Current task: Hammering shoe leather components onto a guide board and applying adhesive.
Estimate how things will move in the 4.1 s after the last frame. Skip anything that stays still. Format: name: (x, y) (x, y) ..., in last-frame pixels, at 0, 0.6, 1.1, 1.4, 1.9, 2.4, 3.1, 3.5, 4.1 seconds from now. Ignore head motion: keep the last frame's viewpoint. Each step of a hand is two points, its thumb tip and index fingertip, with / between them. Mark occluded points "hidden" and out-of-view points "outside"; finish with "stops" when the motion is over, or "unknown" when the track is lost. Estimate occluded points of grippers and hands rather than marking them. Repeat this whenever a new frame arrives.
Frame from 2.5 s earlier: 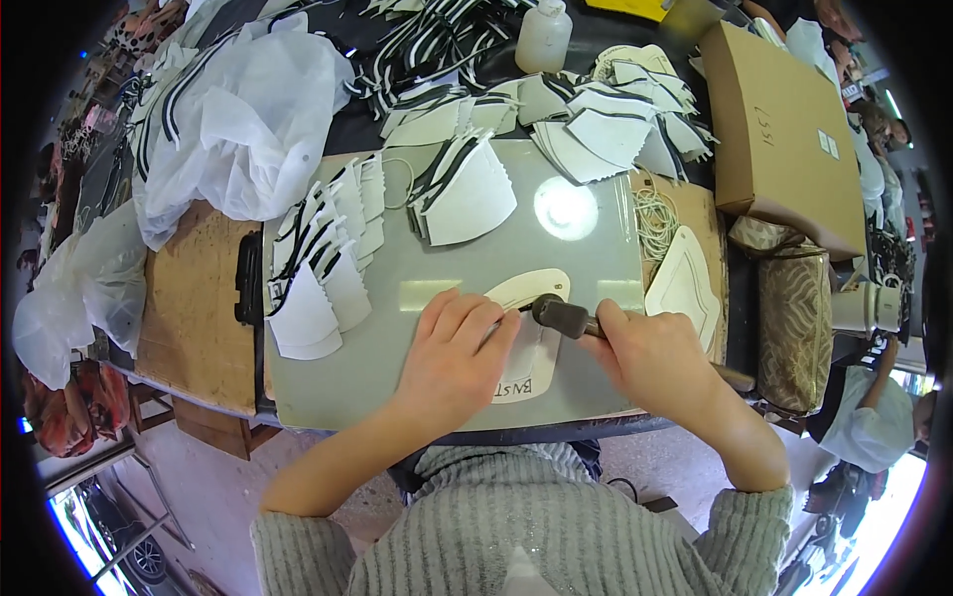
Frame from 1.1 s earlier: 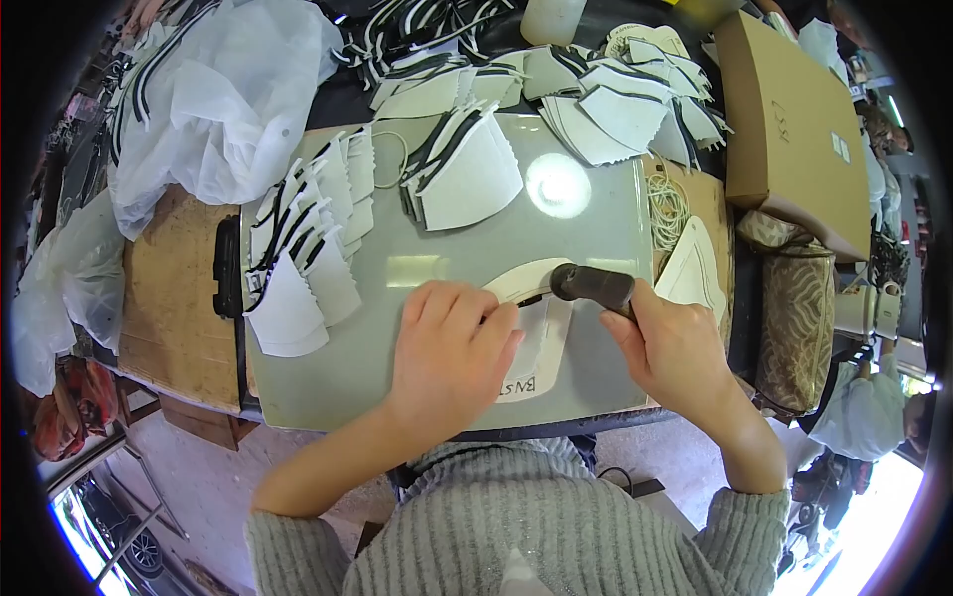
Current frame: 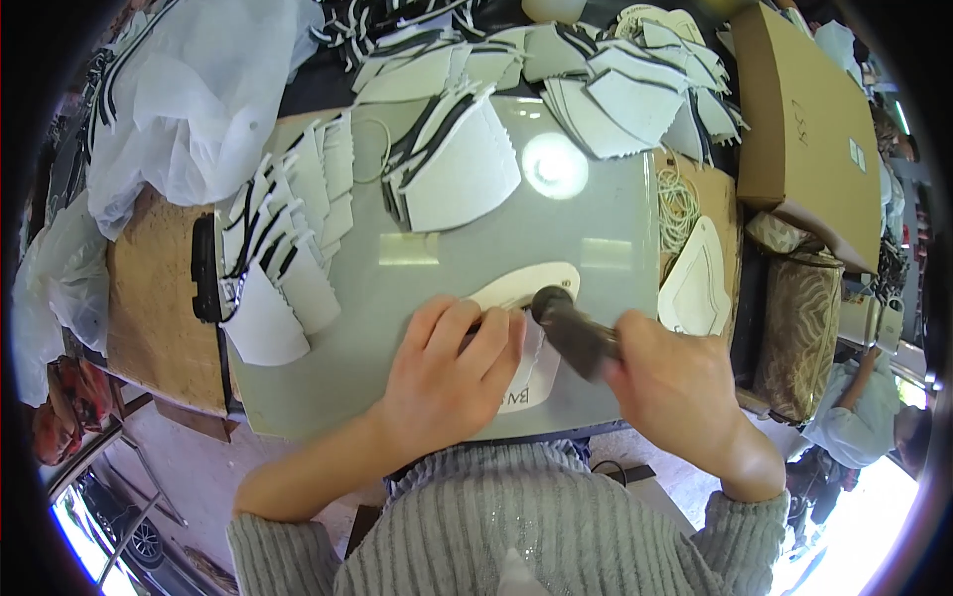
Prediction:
hammer with dark metal head and wooden handle: (593, 343) (637, 312) (617, 309) (617, 314) (586, 317) (596, 306) (608, 311) (598, 321) (582, 321)
left hand: (497, 354)/(511, 321) (489, 355)/(498, 326) (489, 356)/(496, 327) (485, 359)/(496, 325) (482, 344)/(490, 316) (501, 320)/(505, 306) (488, 353)/(506, 318) (494, 348)/(506, 319) (490, 357)/(502, 327)
right hand: (579, 355)/(630, 349) (597, 348)/(639, 337) (587, 347)/(633, 342) (592, 342)/(638, 338) (582, 344)/(623, 339) (589, 334)/(633, 332) (612, 335)/(641, 327) (589, 347)/(638, 342) (578, 353)/(627, 348)

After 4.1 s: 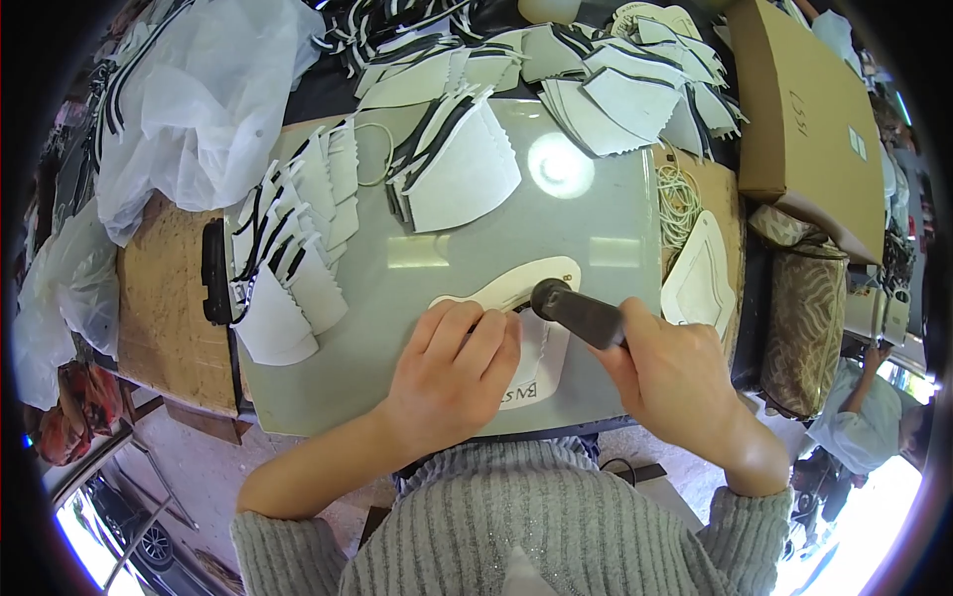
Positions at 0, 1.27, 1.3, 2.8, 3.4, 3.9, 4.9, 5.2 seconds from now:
hammer with dark metal head and wooden handle: (590, 319) (566, 339) (571, 336) (555, 325) (601, 299) (592, 323) (551, 340) (546, 339)
cream BNSTEVE3 guide board with white leather piece: (533, 340) (525, 342) (526, 345) (517, 348) (512, 343) (515, 341) (509, 353) (506, 358)
thin black and white leather trim strip: (520, 307) (514, 314) (515, 315) (498, 321) (507, 318) (506, 316) (487, 329) (483, 330)
left hand: (499, 355)/(511, 325) (491, 361)/(498, 331) (491, 360)/(499, 331) (483, 368)/(491, 336) (472, 357)/(480, 335) (469, 355)/(480, 336) (462, 374)/(469, 344) (461, 374)/(469, 341)
right hand: (585, 350)/(634, 346) (576, 357)/(621, 358) (574, 358)/(617, 359) (567, 354)/(601, 342) (595, 333)/(633, 328) (590, 344)/(632, 342) (548, 362)/(593, 354) (544, 362)/(587, 351)

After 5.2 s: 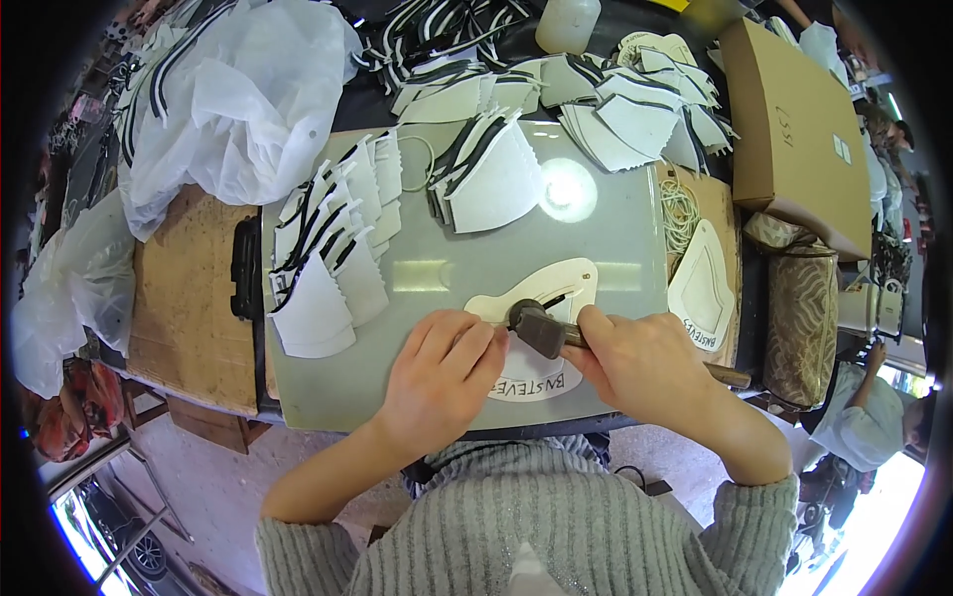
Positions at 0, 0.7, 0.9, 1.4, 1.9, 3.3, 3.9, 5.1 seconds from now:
hammer with dark metal head and wooden handle: (566, 334) (564, 337) (565, 340) (544, 346) (549, 333) (622, 280) (625, 296) (593, 289)
cream BNSTEVE3 guide board with white leather piece: (530, 352) (529, 352) (530, 353) (529, 350) (520, 350) (523, 342) (524, 332) (532, 310)
thin black and white leather trim strip: (509, 326) (499, 333) (500, 331) (537, 313) (497, 330) (514, 322) (516, 315) (510, 305)
left hand: (488, 369)/(496, 336) (481, 368)/(486, 345) (479, 366)/(490, 341) (482, 369)/(478, 348) (472, 365)/(474, 347) (466, 331)/(468, 318) (479, 322)/(463, 304) (486, 349)/(492, 315)
right hand: (565, 354)/(603, 344) (564, 354)/(602, 335) (563, 357)/(601, 338) (541, 363)/(583, 350) (544, 359)/(586, 347) (599, 311)/(624, 312) (615, 321)/(636, 326) (582, 328)/(616, 325)

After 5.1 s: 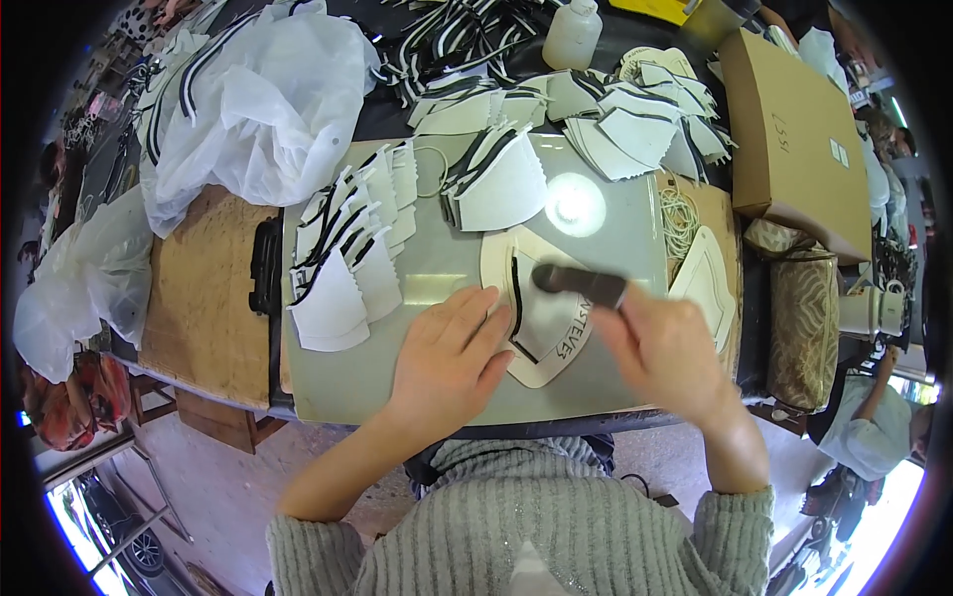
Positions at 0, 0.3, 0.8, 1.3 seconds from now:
hammer with dark metal head and wooden handle: (596, 289) (570, 276) (677, 295) (677, 307)
cream BNSTEVE3 guide board with white leather piece: (539, 310) (540, 324) (542, 332) hidden
left hand: (496, 347)/(502, 314) (482, 356)/(505, 324) (520, 357)/(507, 290) unknown
right hand: (585, 325)/(618, 324) (567, 288)/(601, 285) (666, 313)/(655, 335) (663, 320)/(656, 342)

